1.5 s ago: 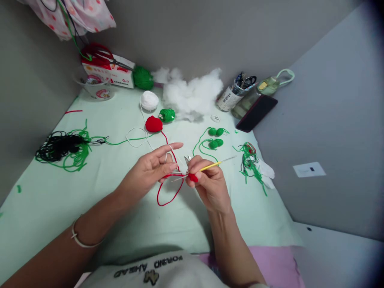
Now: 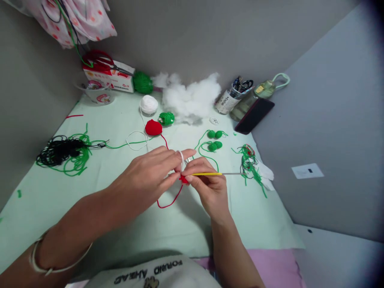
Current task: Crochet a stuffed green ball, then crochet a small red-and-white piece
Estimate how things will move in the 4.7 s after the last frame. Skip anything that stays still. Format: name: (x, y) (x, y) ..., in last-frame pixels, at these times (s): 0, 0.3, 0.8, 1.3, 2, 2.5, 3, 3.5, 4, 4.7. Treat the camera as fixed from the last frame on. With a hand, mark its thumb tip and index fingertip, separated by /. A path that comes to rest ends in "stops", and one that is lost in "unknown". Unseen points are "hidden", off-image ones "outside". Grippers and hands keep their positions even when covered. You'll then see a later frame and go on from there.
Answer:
yellow-handled crochet hook: (208, 174) (210, 196) (205, 189) (211, 196) (216, 174) (218, 179) (212, 161) (214, 159) (211, 166) (215, 163)
small red-and-white crochet piece: (184, 179) (184, 173) (181, 170) (181, 178) (182, 174) (177, 171) (188, 165) (195, 162) (188, 170) (179, 172)
left hand: (185, 171)/(193, 169) (182, 171)/(188, 149) (184, 169)/(178, 145) (183, 171)/(186, 156) (182, 173)/(182, 152) (181, 165)/(185, 154) (193, 160)/(198, 154) (201, 154)/(203, 153) (186, 170)/(186, 149) (180, 169)/(181, 151)
right hand: (185, 176)/(182, 174) (191, 177)/(186, 170) (188, 174)/(183, 164) (188, 181)/(183, 174) (198, 170)/(192, 169) (197, 172)/(191, 167) (200, 156)/(195, 156) (205, 152)/(203, 152) (198, 163)/(193, 162) (206, 161)/(196, 167)

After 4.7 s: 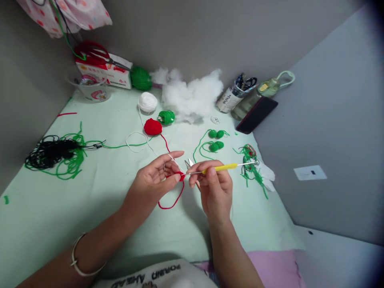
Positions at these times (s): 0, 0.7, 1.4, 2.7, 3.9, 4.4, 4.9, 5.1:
yellow-handled crochet hook: (221, 168) (216, 208) (224, 181) (198, 204) (224, 185) (191, 215) (209, 191) (216, 186)
right hand: (211, 166)/(200, 171) (193, 188)/(180, 186) (205, 176)/(195, 177) (185, 182)/(176, 175) (204, 180)/(192, 180) (183, 187)/(174, 181) (186, 180)/(177, 175) (195, 177)/(188, 172)

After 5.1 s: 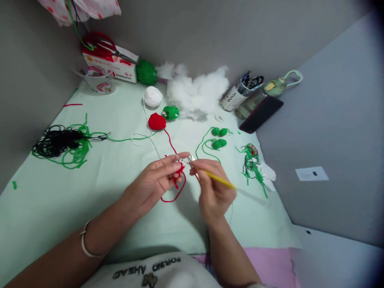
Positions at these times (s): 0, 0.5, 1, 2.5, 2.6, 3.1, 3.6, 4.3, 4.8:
yellow-handled crochet hook: (220, 180) (220, 164) (229, 181) (231, 181) (226, 170) (229, 175) (220, 164) (226, 185) (225, 177)
small red-and-white crochet piece: (180, 168) (185, 171) (182, 171) (179, 170) (179, 172) (177, 169) (185, 172) (183, 170) (181, 176)
right hand: (199, 171)/(194, 165) (208, 161)/(199, 163) (209, 175)/(199, 171) (210, 174)/(202, 169) (212, 168)/(202, 167) (204, 170)/(197, 165) (209, 161)/(199, 163) (205, 175)/(195, 173) (206, 175)/(196, 176)

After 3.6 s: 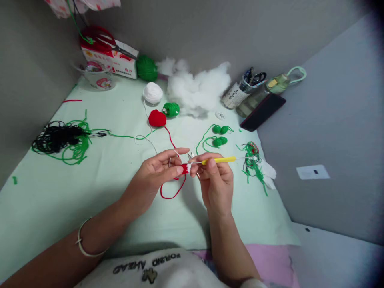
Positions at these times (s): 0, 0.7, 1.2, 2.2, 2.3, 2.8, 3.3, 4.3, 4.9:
yellow-handled crochet hook: (220, 160) (226, 182) (226, 174) (219, 182) (221, 180) (217, 168) (213, 170) (228, 178) (227, 172)
small red-and-white crochet piece: (185, 168) (183, 166) (181, 173) (179, 168) (179, 170) (178, 180) (181, 176) (183, 170) (183, 171)
left hand: (185, 165)/(188, 151) (183, 160)/(185, 148) (181, 159)/(188, 150) (172, 155)/(182, 152) (174, 155)/(183, 153) (178, 160)/(184, 161) (180, 176)/(196, 168) (187, 169)/(185, 146) (185, 168)/(188, 151)
right hand: (209, 158)/(199, 160) (206, 172)/(195, 169) (207, 171)/(196, 172) (198, 175)/(186, 175) (198, 174)/(186, 173) (197, 172)/(187, 175) (195, 171)/(183, 174) (206, 172)/(197, 169) (207, 168)/(197, 167)

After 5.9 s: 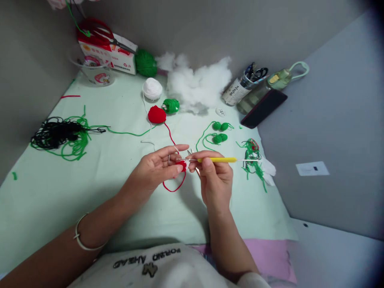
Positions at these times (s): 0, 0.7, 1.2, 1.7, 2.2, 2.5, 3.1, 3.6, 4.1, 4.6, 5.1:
yellow-handled crochet hook: (218, 160) (222, 158) (228, 169) (195, 199) (218, 170) (218, 175) (221, 156) (230, 167) (210, 195) (219, 170) (224, 163)
right hand: (203, 158)/(194, 157) (209, 156)/(199, 157) (208, 165)/(197, 164) (186, 175)/(175, 168) (196, 164)/(188, 161) (197, 167)/(189, 160) (210, 154)/(201, 157) (210, 163)/(199, 163) (188, 175)/(177, 168) (199, 163)/(191, 162) (207, 159)/(196, 158)

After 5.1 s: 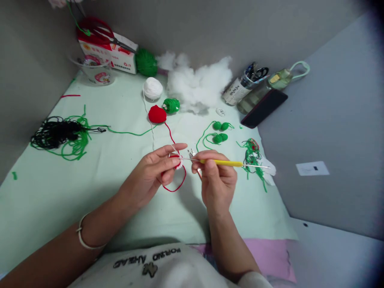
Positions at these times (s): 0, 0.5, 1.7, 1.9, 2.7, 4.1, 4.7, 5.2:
yellow-handled crochet hook: (224, 162) (223, 156) (215, 187) (230, 170) (220, 165) (186, 144) (193, 154) (194, 155)
small red-and-white crochet piece: (177, 162) (181, 165) (181, 163) (181, 164) (183, 167) (163, 150) (171, 157) (172, 158)
orange-handled thread snips: (196, 164) (196, 164) (196, 164) (196, 164) (196, 164) (187, 177) (190, 176) (185, 169)
left hand: (183, 158)/(188, 148) (185, 161)/(188, 151) (186, 164)/(182, 143) (186, 164)/(183, 142) (188, 165)/(187, 148) (170, 145)/(161, 147) (176, 151)/(168, 154) (176, 153)/(169, 155)
right hand: (207, 159)/(197, 158) (211, 154)/(201, 158) (194, 172)/(182, 169) (210, 164)/(200, 163) (200, 163)/(191, 163) (181, 162)/(174, 159) (181, 159)/(172, 162) (184, 159)/(174, 169)

